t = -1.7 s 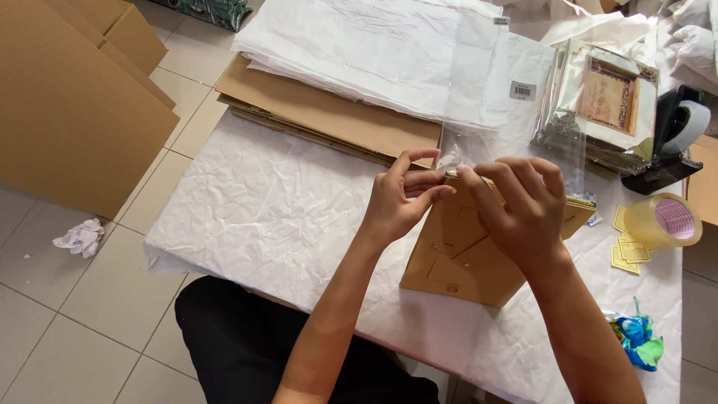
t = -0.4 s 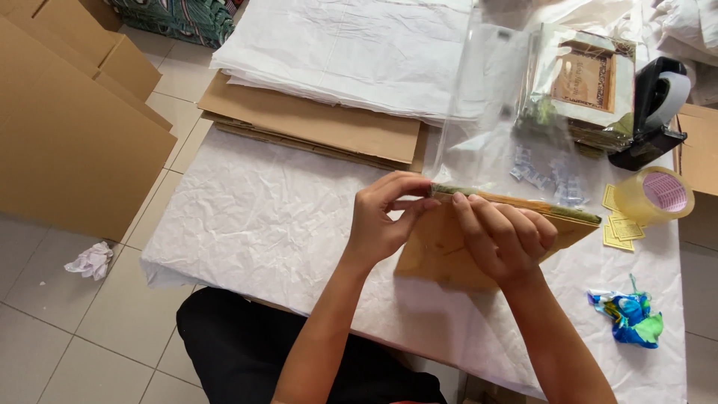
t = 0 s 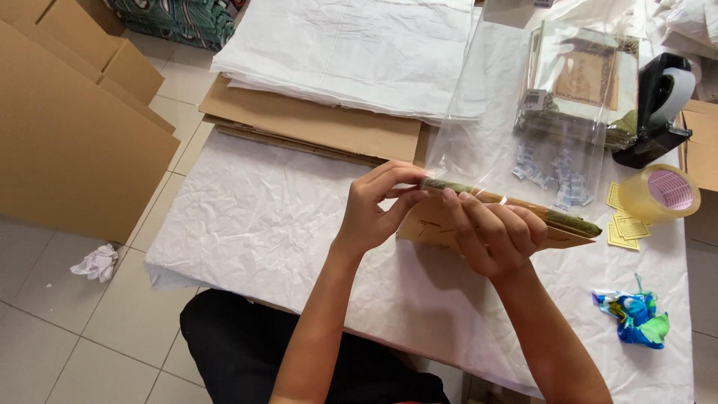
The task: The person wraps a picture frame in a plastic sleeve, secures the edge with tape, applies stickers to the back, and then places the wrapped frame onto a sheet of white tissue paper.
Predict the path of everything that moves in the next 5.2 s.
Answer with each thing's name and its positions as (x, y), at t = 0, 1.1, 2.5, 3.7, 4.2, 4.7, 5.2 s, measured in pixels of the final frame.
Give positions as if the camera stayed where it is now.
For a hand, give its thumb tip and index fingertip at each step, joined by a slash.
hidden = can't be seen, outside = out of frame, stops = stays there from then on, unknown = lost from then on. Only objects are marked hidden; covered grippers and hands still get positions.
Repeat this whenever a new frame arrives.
decorative picture frame with brown backing: (488, 224) (487, 225) (485, 226) (489, 225) (484, 224) (502, 225) (501, 233)
clear plastic sleeve with barcode label: (518, 101) (518, 99) (529, 104) (532, 103) (528, 105) (537, 105) (538, 117)
left hand: (426, 190)/(430, 175) (416, 183)/(424, 177) (419, 190)/(422, 169) (423, 187)/(429, 170) (462, 227)/(411, 154) (533, 223)/(436, 172) (526, 234)/(432, 189)
right hand: (460, 205)/(447, 195) (455, 206)/(445, 198) (598, 217)/(592, 194) (605, 229)/(614, 212) (598, 235)/(611, 226) (601, 230)/(621, 226) (599, 242)/(623, 248)

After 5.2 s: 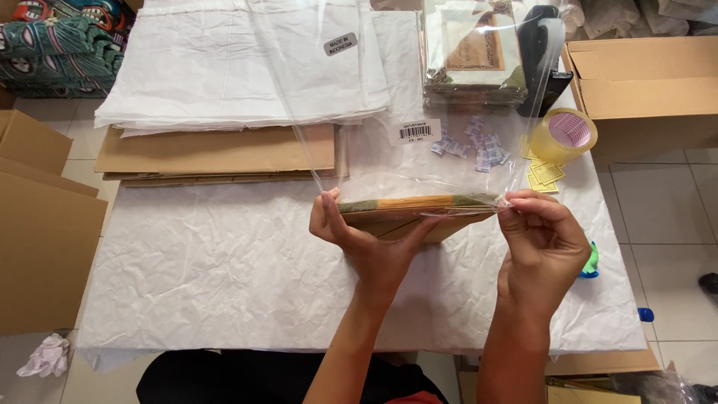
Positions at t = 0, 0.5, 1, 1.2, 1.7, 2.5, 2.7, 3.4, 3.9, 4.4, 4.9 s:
decorative picture frame with brown backing: (411, 222) (413, 223) (415, 225) (415, 226) (412, 228) (414, 229) (451, 232) (414, 225) (417, 225) (420, 233) (418, 226)
clear plastic sleeve with barcode label: (409, 103) (400, 103) (394, 105) (396, 104) (405, 117) (391, 115) (415, 109) (333, 92) (341, 92) (331, 180) (284, 255)
left hand: (437, 215)/(326, 200) (436, 216)/(328, 202) (435, 216)/(330, 205) (437, 218)/(330, 207) (440, 221)/(332, 213) (375, 240)/(430, 273) (441, 226)/(506, 233) (509, 187)/(500, 229) (510, 197)/(500, 238) (514, 193)/(508, 188) (285, 247)/(244, 224)
right hand: (499, 205)/(518, 206) (498, 227)/(520, 186) (522, 214)/(499, 182) (525, 223)/(504, 187) (496, 211)/(502, 204) (502, 217)/(508, 207) (565, 217)/(593, 206) (477, 223)/(497, 235) (476, 221)/(496, 233) (474, 220)/(496, 219) (480, 225)/(497, 196)

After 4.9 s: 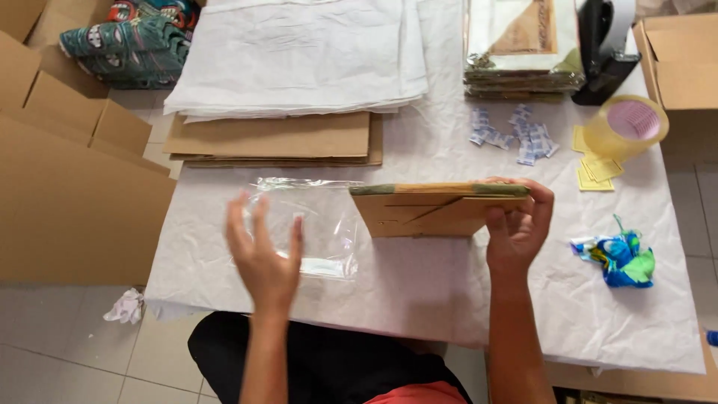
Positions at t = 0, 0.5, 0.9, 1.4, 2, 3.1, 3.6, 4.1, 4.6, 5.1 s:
decorative picture frame with brown backing: (432, 209) (459, 197) (444, 266) (459, 313) (459, 300) (446, 294) (446, 293) (445, 300) (444, 318) (449, 334)
clear plastic sleeve with barcode label: (303, 228) (289, 222) (272, 213) (290, 202) (318, 180) (373, 186) (374, 185) (387, 180) (393, 182) (404, 185)
left hand: (305, 220)/(269, 196) (346, 253)/(339, 248) (320, 248)/(320, 244) (351, 223)/(349, 222) (380, 241)/(387, 240) (365, 257)/(362, 248) (363, 261)/(359, 249) (359, 253)/(354, 244) stops
right hand: (496, 211)/(519, 182) (542, 184)/(554, 165) (455, 194)/(449, 173) (421, 240)/(410, 191) (432, 220)/(420, 193) (442, 221)/(440, 203) (450, 224)/(446, 200) (454, 229)/(454, 204) (455, 239)/(457, 214) (461, 255)/(467, 225)

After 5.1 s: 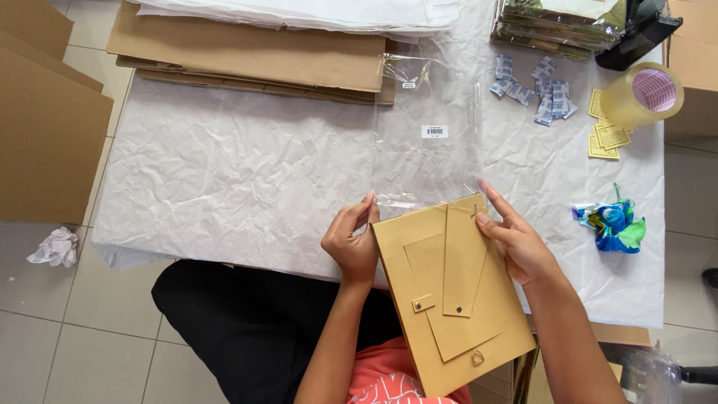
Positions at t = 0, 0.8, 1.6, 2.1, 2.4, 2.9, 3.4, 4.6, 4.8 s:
decorative picture frame with brown backing: (453, 292) (450, 291) (444, 289) (442, 286) (442, 285) (434, 282) (427, 266) stops
clear plastic sleeve with barcode label: (429, 132) (417, 140) (407, 143) (413, 137) (415, 135) (411, 139) (420, 128) (429, 124) (431, 125)
left hand: (372, 201)/(370, 194) (372, 223)/(369, 214) (368, 229)/(371, 217) (370, 228)/(373, 220) (373, 226)/(371, 220) (364, 226)/(366, 222) (375, 223)/(367, 213) (379, 214)/(370, 206) (379, 215)/(369, 206)
right hand: (476, 214)/(481, 183) (476, 217)/(480, 187) (471, 217)/(474, 188) (472, 215)/(476, 187) (472, 216)/(477, 186) (467, 216)/(474, 188) (464, 214)/(486, 182) (386, 199)/(389, 202) (386, 199)/(389, 202)

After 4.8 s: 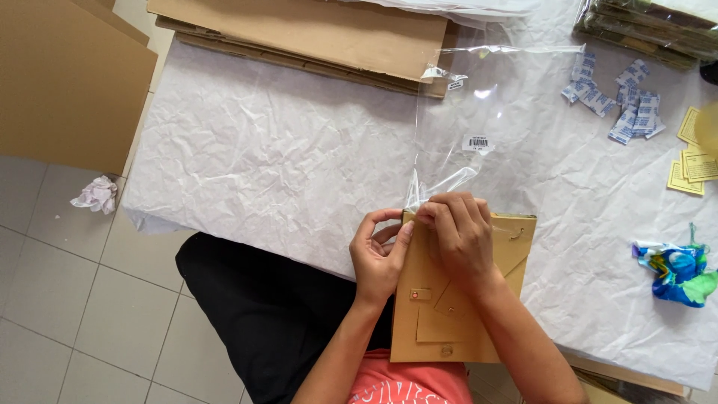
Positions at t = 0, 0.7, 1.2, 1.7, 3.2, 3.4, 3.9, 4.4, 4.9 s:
decorative picture frame with brown backing: (460, 286) (460, 290) (457, 293) (478, 285) (531, 204) (525, 200) (529, 201) (527, 195) (528, 203)
clear plastic sleeve with barcode label: (488, 132) (487, 131) (477, 133) (528, 118) (709, 80) (701, 94) (698, 100) outside (701, 48)
left hand: (411, 225)/(401, 212) (409, 228)/(403, 216) (408, 232)/(399, 227) (414, 233)/(410, 221) (433, 182)/(447, 131) (435, 172)/(448, 148) (438, 173)/(439, 148) (457, 151)/(473, 102) (435, 163)/(445, 138)
right hand: (422, 208)/(424, 212) (410, 212)/(413, 216) (407, 221)/(408, 227) (604, 247)/(619, 223) (647, 224)/(648, 195) (635, 228)/(639, 187) (617, 216)/(619, 192) (637, 203)/(638, 159) (695, 241)/outside

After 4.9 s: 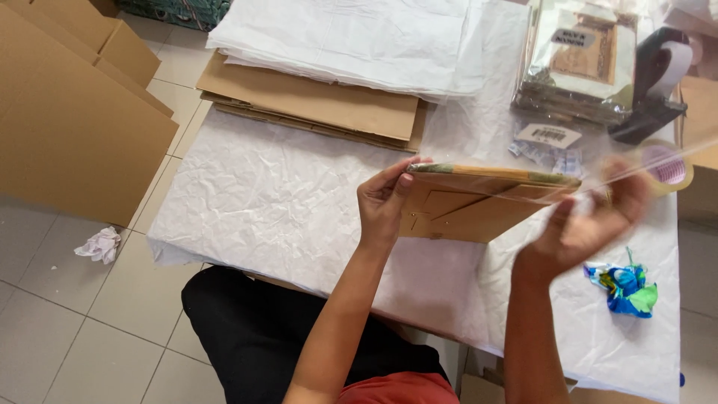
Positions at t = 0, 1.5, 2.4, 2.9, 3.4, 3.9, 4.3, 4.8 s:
decorative picture frame with brown backing: (477, 200) (461, 213) (394, 227) (409, 220) (433, 226) (434, 226) (442, 233) (465, 229)
clear plastic sleeve with barcode label: (550, 99) (573, 98) (619, 108) (634, 88) (560, 160) (539, 165) (540, 165) (555, 120)
left hand: (412, 174)/(418, 159) (401, 180)/(403, 176) (427, 212)/(435, 195) (440, 217)/(456, 195) (475, 225)/(486, 212) (476, 247)/(487, 224) (493, 261)/(492, 236) (504, 244)/(491, 220)
right hand: (564, 198)/(612, 170) (449, 127)/(458, 162) (469, 198)/(455, 182) (509, 219)/(506, 205) (522, 233)/(523, 224) (522, 236)/(521, 236) (527, 239)/(527, 233) (551, 210)/(554, 204)

